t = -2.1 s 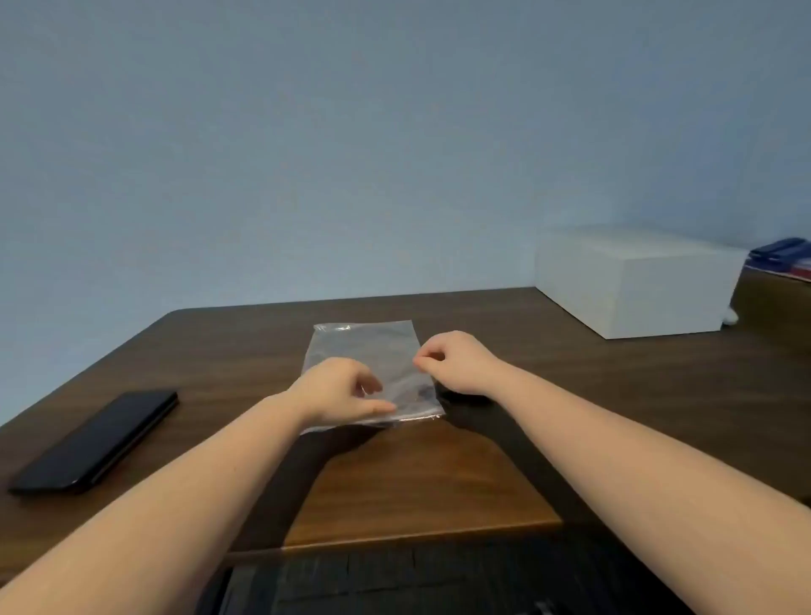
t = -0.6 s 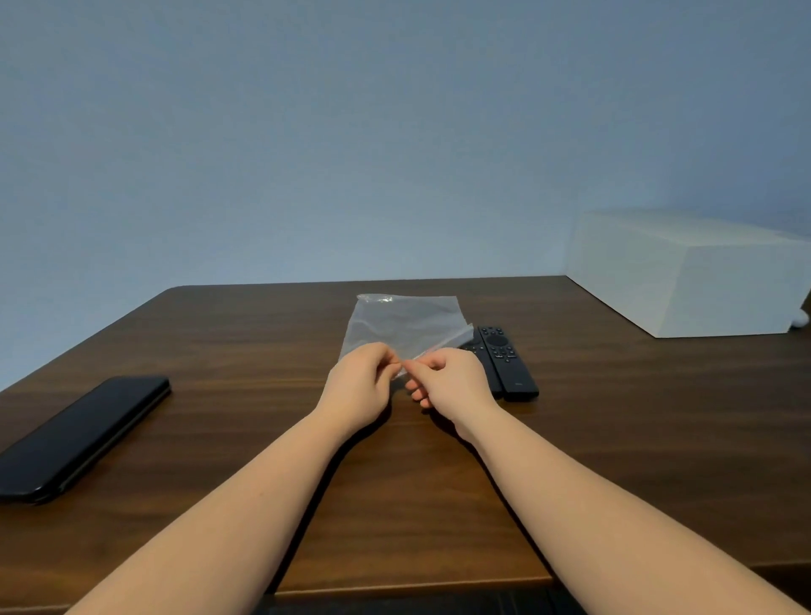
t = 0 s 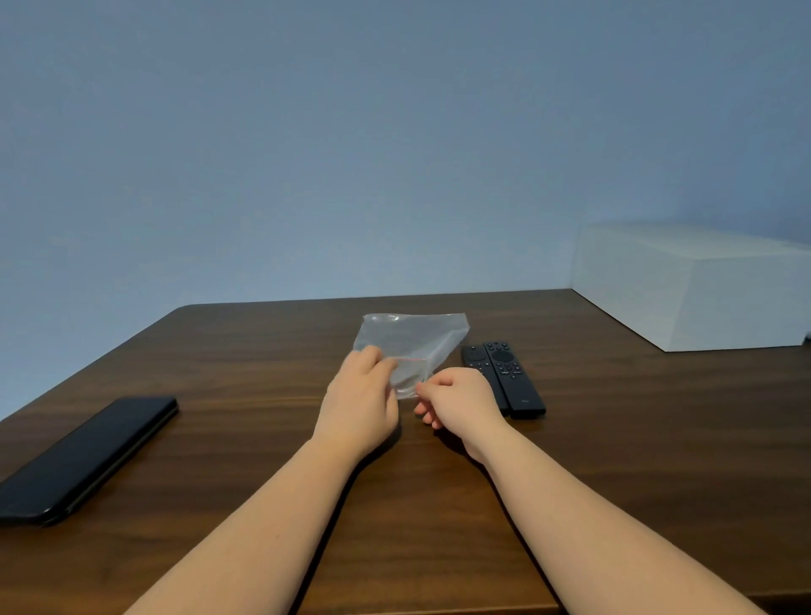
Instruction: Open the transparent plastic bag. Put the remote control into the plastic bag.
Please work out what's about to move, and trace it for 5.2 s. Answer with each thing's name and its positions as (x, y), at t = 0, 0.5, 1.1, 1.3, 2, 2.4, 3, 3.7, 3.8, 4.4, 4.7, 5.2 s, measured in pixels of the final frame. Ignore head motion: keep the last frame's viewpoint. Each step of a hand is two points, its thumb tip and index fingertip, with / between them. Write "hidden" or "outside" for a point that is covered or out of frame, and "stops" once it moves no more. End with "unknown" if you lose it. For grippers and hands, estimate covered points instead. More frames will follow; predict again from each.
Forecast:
transparent plastic zip bag: (408, 349) (384, 343) (415, 355) (411, 354) (406, 351) (400, 353) (398, 346) (381, 342) (382, 342) (385, 339) (387, 344) (388, 345)
black remote control: (482, 370) (482, 370) (482, 370) (493, 376) (506, 323) (431, 346) (414, 372) (367, 362) (368, 360) (362, 354) (355, 349) (355, 349)
black remote control: (513, 378) (513, 378) (513, 378) (513, 378) (513, 378) (513, 378) (513, 378) (513, 378) (513, 378) (513, 378) (513, 378) (516, 361)
left hand: (386, 384)/(392, 365) (318, 357)/(323, 319) (372, 370)/(376, 369) (370, 382)/(384, 374) (378, 376)/(387, 375) (375, 368)/(377, 367) (386, 376)/(392, 376) (364, 376)/(377, 380) (366, 373)/(380, 378) (372, 371)/(380, 371) stops
right hand: (421, 383)/(412, 397) (431, 389)/(420, 401) (465, 390)/(482, 384) (473, 392)/(490, 381) (524, 337)/(531, 329) (473, 359)/(468, 342) (419, 376)/(433, 374) (390, 387)/(395, 388) (393, 385)/(393, 385) (388, 384)/(372, 376) (481, 368)/(473, 362) (524, 368)/(530, 349)

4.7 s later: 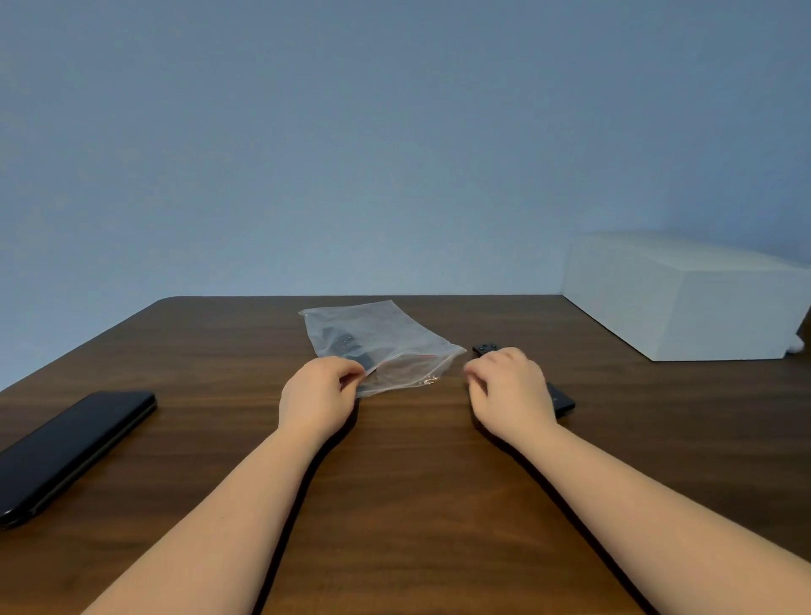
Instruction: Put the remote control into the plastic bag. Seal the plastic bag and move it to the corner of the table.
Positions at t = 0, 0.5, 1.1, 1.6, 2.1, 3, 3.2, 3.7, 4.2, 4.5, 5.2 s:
transparent plastic zip bag: (378, 345) (378, 346) (378, 344) (374, 341) (374, 342) (373, 341) (372, 345) (385, 347) (403, 349) (410, 344) (410, 345)
black remote control: (347, 350) (347, 350) (347, 350) (347, 350) (347, 350) (347, 350) (347, 350) (353, 350) (383, 352) (378, 353) (376, 354)
black remote control: (526, 378) (510, 368) (435, 394) (396, 372) (393, 371) (369, 347) (369, 345) (378, 345) (408, 348) (403, 344) (399, 345)
left hand: (356, 371)/(366, 368) (355, 374)/(366, 370) (355, 371)/(364, 367) (354, 371)/(365, 369) (354, 370)/(364, 366) (360, 373)/(365, 373) (365, 392)/(371, 373) (353, 383)/(361, 374) (351, 384)/(367, 384) (373, 385)/(376, 380) (373, 383)/(373, 386)
right hand: (472, 372)/(464, 366) (515, 373)/(521, 355) (446, 397)/(445, 379) (382, 386)/(410, 377) (407, 383)/(417, 405) (410, 371)/(400, 377) (463, 368)/(439, 331) (483, 378)/(473, 390) (453, 379)/(445, 361) (393, 383)/(396, 384) (382, 373)/(379, 377)

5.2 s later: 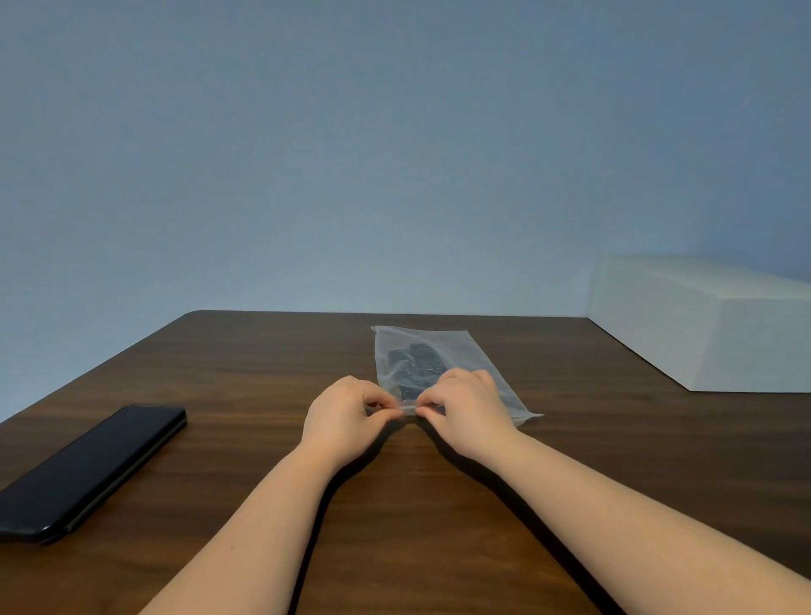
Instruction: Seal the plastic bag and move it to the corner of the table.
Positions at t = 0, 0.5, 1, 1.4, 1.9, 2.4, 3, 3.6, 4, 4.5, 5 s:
transparent plastic zip bag: (441, 368) (441, 368) (440, 367) (440, 365) (440, 367) (440, 365) (438, 366) (441, 373) (446, 377) (446, 380) (488, 362)
black remote control: (404, 375) (405, 374) (404, 374) (404, 374) (404, 373) (404, 373) (404, 373) (410, 376) (417, 380) (418, 377) (462, 357)
black remote control: (431, 368) (430, 367) (429, 365) (429, 365) (429, 365) (428, 365) (429, 366) (437, 374) (444, 376) (445, 373) (488, 358)
left hand: (403, 405)/(403, 409) (397, 401)/(405, 404) (399, 402)/(404, 403) (396, 398)/(404, 398) (391, 397)/(397, 397) (390, 395)/(396, 398) (381, 391)/(386, 398) (381, 398)/(384, 404) (392, 419)/(384, 433) (432, 409)/(405, 393) (479, 382)/(461, 374)
right hand: (412, 396)/(408, 399) (402, 396)/(397, 395) (400, 396)/(394, 394) (398, 396)/(390, 391) (401, 396)/(395, 393) (393, 395)/(389, 397) (414, 398)/(416, 411) (523, 408)/(525, 425) (548, 413)/(540, 417) (497, 379)/(509, 362) (536, 377)/(535, 354)

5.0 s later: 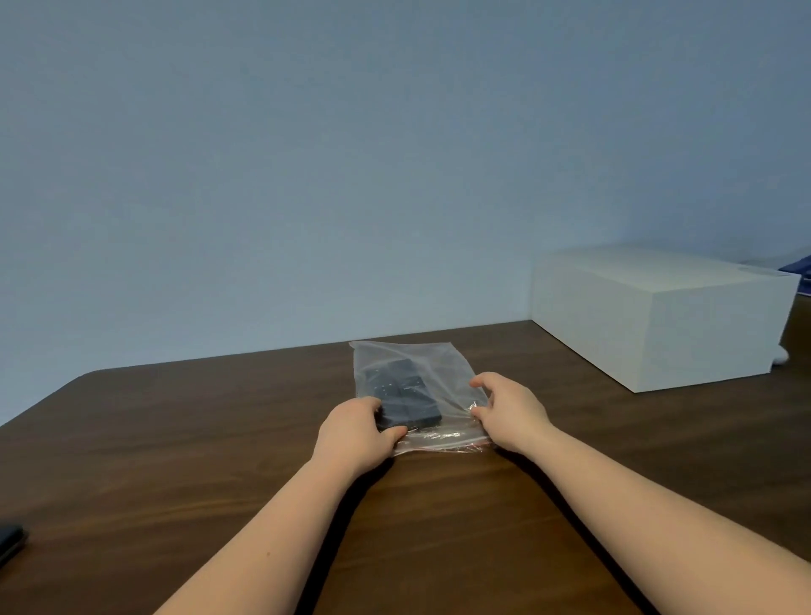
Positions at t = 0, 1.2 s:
transparent plastic zip bag: (418, 394) (522, 351)
black remote control: (387, 394) (501, 351)
black remote control: (416, 391) (524, 349)
left hand: (408, 421)/(389, 412) (521, 368)/(499, 374)
right hand: (474, 403)/(470, 376) (591, 360)/(581, 351)

